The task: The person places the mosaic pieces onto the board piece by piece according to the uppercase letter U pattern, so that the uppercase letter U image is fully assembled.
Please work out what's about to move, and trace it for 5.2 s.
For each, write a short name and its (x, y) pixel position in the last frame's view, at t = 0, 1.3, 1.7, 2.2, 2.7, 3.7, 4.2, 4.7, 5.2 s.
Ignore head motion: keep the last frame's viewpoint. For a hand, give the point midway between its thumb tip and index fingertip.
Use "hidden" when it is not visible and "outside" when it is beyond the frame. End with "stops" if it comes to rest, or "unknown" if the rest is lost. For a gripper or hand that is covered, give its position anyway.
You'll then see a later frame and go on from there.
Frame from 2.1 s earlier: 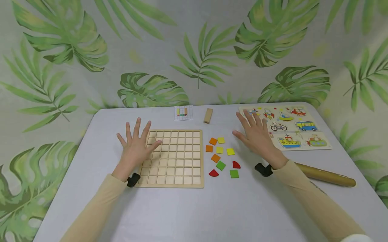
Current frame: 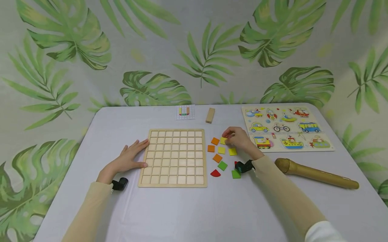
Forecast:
yellow square tile: (223, 141) (171, 140) (162, 140) stops
right hand: (226, 139) (174, 136) (167, 138) (165, 138) (179, 132) (227, 137) (227, 141) (224, 149) (223, 149)

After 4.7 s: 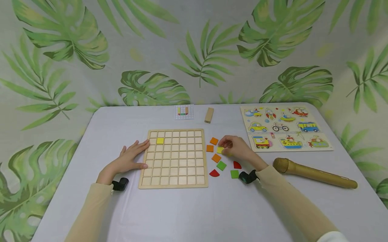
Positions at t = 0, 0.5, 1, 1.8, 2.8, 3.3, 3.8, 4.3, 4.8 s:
yellow square tile: (220, 150) (220, 149) (214, 148) (176, 146) (159, 147) stops
right hand: (223, 149) (221, 149) (216, 146) (179, 142) (163, 145) (163, 145) (183, 137) (213, 136) (232, 140)

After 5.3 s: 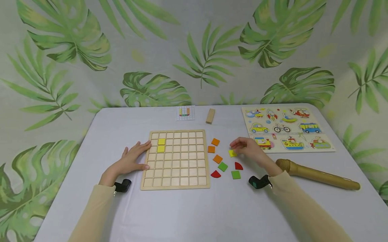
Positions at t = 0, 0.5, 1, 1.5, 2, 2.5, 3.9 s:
yellow square tile: (232, 153) (233, 153) (230, 154) (211, 153) (184, 153) (163, 154) (160, 156)
right hand: (234, 148) (234, 152) (232, 151) (213, 149) (187, 149) (167, 151) (169, 151)

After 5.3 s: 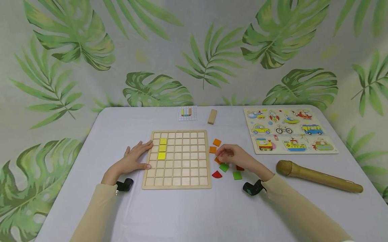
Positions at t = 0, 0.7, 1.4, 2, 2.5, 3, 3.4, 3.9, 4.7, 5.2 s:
red quarter-circle tile: (217, 175) (216, 175) (213, 172) (192, 166) (172, 165) (160, 164) stops
right hand: (219, 157) (218, 174) (215, 170) (195, 164) (175, 162) (164, 161) (165, 161) (168, 159) (215, 150) (229, 152)

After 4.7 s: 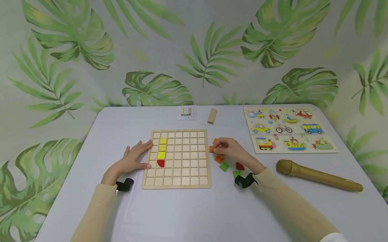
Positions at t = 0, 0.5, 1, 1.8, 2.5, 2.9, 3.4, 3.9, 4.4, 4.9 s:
green square tile: (224, 166) (224, 166) (224, 166) (223, 167) (224, 167) (215, 164) (191, 162) (170, 163) stops
right hand: (215, 150) (229, 152) (229, 157) (226, 165) (226, 166) (216, 160) (193, 158) (173, 159) (172, 161) (177, 158)

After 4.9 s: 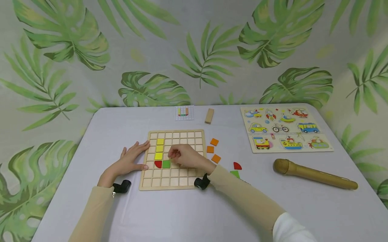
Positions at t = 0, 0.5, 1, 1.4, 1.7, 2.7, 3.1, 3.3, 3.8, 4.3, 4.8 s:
green square tile: (235, 174) (235, 174) (235, 174) (235, 174) (235, 174) (231, 173) (215, 169) (208, 167) (189, 164) (174, 164) (174, 164)
right hand: (174, 159) (206, 155) (230, 153) (234, 158) (234, 164) (232, 173) (217, 167) (210, 165) (191, 161) (177, 161) (177, 161)

